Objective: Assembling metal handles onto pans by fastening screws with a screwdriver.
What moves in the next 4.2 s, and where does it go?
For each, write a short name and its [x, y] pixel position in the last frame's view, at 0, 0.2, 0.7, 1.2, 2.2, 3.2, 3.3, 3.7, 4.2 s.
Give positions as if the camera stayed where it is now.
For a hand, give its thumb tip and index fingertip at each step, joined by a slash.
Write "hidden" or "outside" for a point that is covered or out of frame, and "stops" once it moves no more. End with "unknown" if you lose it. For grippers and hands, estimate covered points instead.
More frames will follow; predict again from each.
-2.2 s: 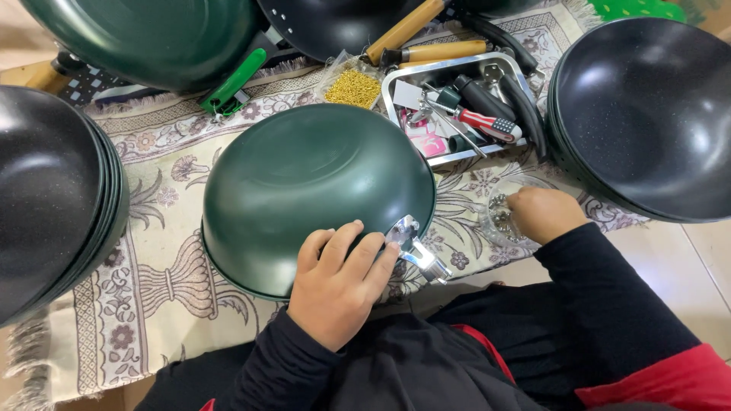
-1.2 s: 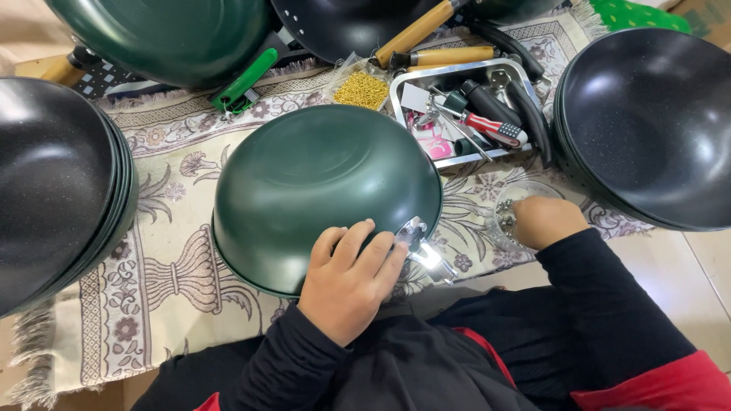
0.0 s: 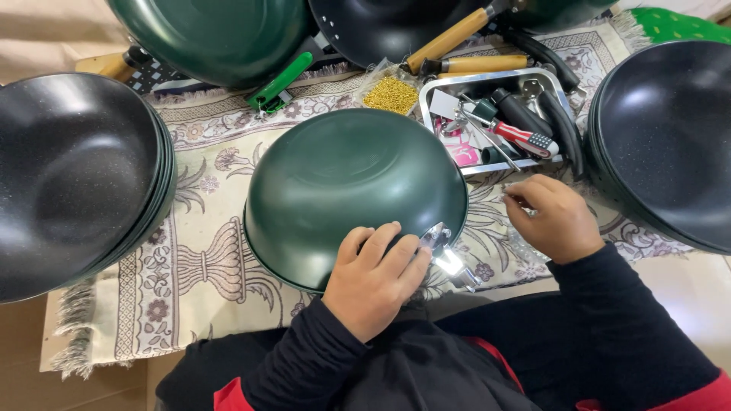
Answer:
right hand: [509, 196]/[509, 194] [498, 199]/[499, 197] [490, 203]/[494, 201] [474, 216]/[466, 208] [477, 213]/[469, 208] [460, 214]/[458, 205] [459, 215]/[457, 207] [458, 213]/[457, 206] [472, 206]/[470, 202]

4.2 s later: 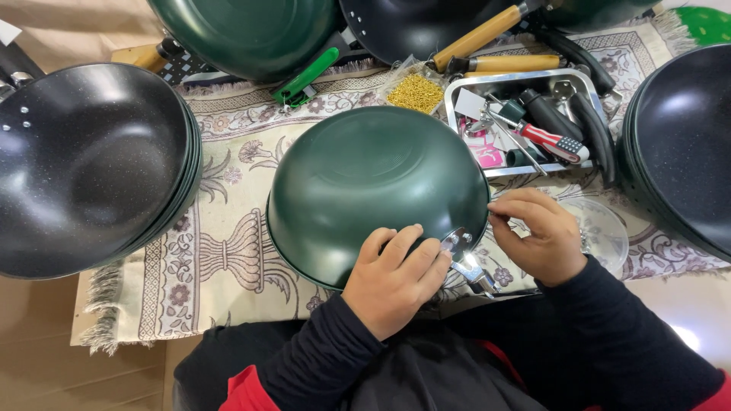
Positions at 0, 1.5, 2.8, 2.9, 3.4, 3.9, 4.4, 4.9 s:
metal handle bracket: [466, 259] [467, 257] [461, 255] [461, 255] [456, 245] [453, 242] [453, 240] [447, 234]
left hand: [438, 253]/[444, 256] [438, 255]/[445, 255] [442, 254]/[444, 256] [443, 254]/[443, 254] [441, 261]/[440, 258] [444, 261]/[434, 268] [445, 260]/[435, 266] [442, 257]/[435, 260]
right hand: [493, 210]/[491, 206] [477, 232]/[475, 223] [469, 238]/[466, 236] [467, 241]/[464, 240] [458, 255]/[454, 251] [450, 255]/[448, 252] [447, 253]/[447, 255] [446, 251]/[442, 246]

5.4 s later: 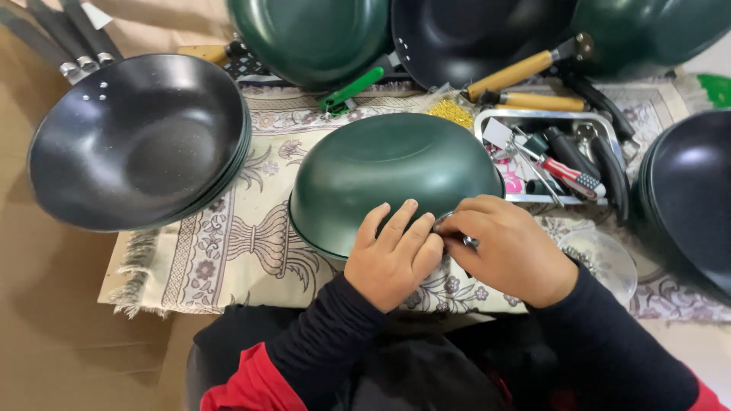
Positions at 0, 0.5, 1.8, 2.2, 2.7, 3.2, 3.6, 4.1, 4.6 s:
green wok: [395, 185] [383, 184] [378, 189] stops
metal handle bracket: [457, 233] [447, 230] [444, 238] [443, 248] [443, 244] [443, 244] [444, 244] [443, 249] [444, 251]
left hand: [441, 240]/[431, 242] [426, 230]/[421, 231] [420, 242]/[417, 237] [420, 245]/[413, 239] stops
right hand: [446, 235]/[443, 231] [437, 233]/[434, 228] [432, 234]/[427, 230] [433, 238]/[428, 230] [432, 241]/[428, 229] [432, 244]/[424, 231] [430, 243]/[424, 232] [435, 242]/[421, 232] [435, 240]/[423, 238]

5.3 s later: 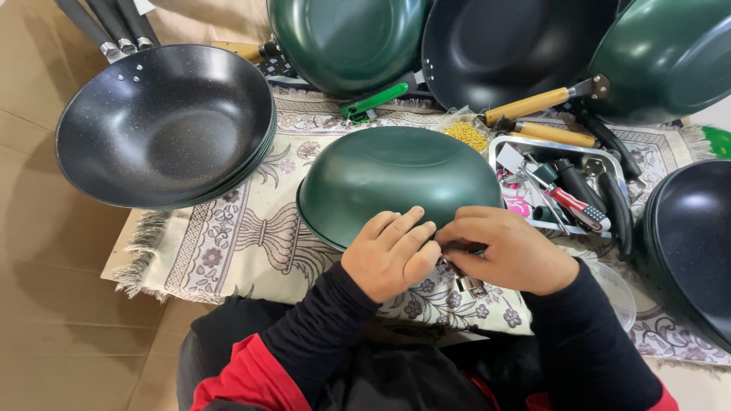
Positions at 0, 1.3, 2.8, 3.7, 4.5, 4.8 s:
green wok: [401, 190] [409, 188] [398, 175] [391, 174] [397, 179] [401, 181]
metal handle bracket: [457, 258] [465, 259] [447, 237] [453, 230] [455, 239] [457, 239]
left hand: [437, 255]/[435, 246] [447, 237]/[454, 235] [416, 219]/[430, 208] [426, 218]/[433, 216] [436, 235]/[435, 225] [438, 247]/[435, 226]
right hand: [446, 254]/[439, 242] [557, 260]/[556, 251] [431, 258]/[427, 245] [457, 295]/[451, 284] [438, 246]/[433, 235] [439, 247]/[435, 236]

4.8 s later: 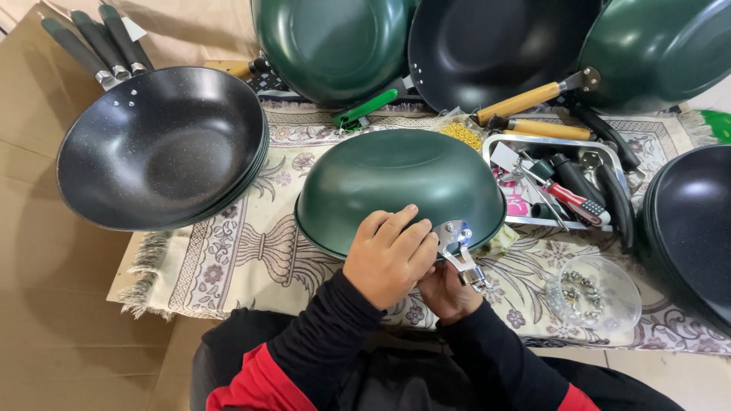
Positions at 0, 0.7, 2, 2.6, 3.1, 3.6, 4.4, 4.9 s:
green wok: [400, 195] [404, 196] [423, 197] [429, 197] [416, 190] [409, 191] [435, 196] [432, 194]
left hand: [440, 259]/[437, 237] [439, 265]/[438, 240] [429, 244]/[426, 240] [424, 246]/[429, 240] [435, 236]/[432, 238] [436, 245]/[431, 244] stops
right hand: [445, 254]/[440, 242] [447, 252]/[436, 241] [590, 276]/[582, 254] [598, 295]/[598, 299] [592, 289]/[596, 296] [599, 292]/[601, 294] [567, 312]/[558, 286] [592, 295]/[591, 297]

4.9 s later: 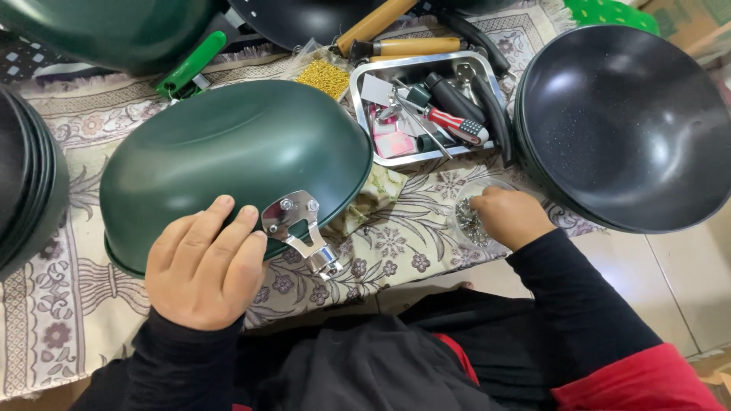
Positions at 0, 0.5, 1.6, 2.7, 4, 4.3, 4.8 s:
green wok: [236, 174] [189, 186] [139, 216] [153, 209] stops
metal handle bracket: [302, 231] [281, 234] [257, 273] [269, 269] stops
left hand: [256, 238]/[262, 240] [244, 240]/[243, 237] [236, 267]/[231, 270] [244, 265]/[241, 256] stops
right hand: [482, 209]/[482, 211] [478, 210]/[481, 209] [293, 227]/[284, 217] [278, 231]/[263, 234] [286, 230]/[271, 234] [281, 233]/[269, 228] [282, 233]/[268, 228]

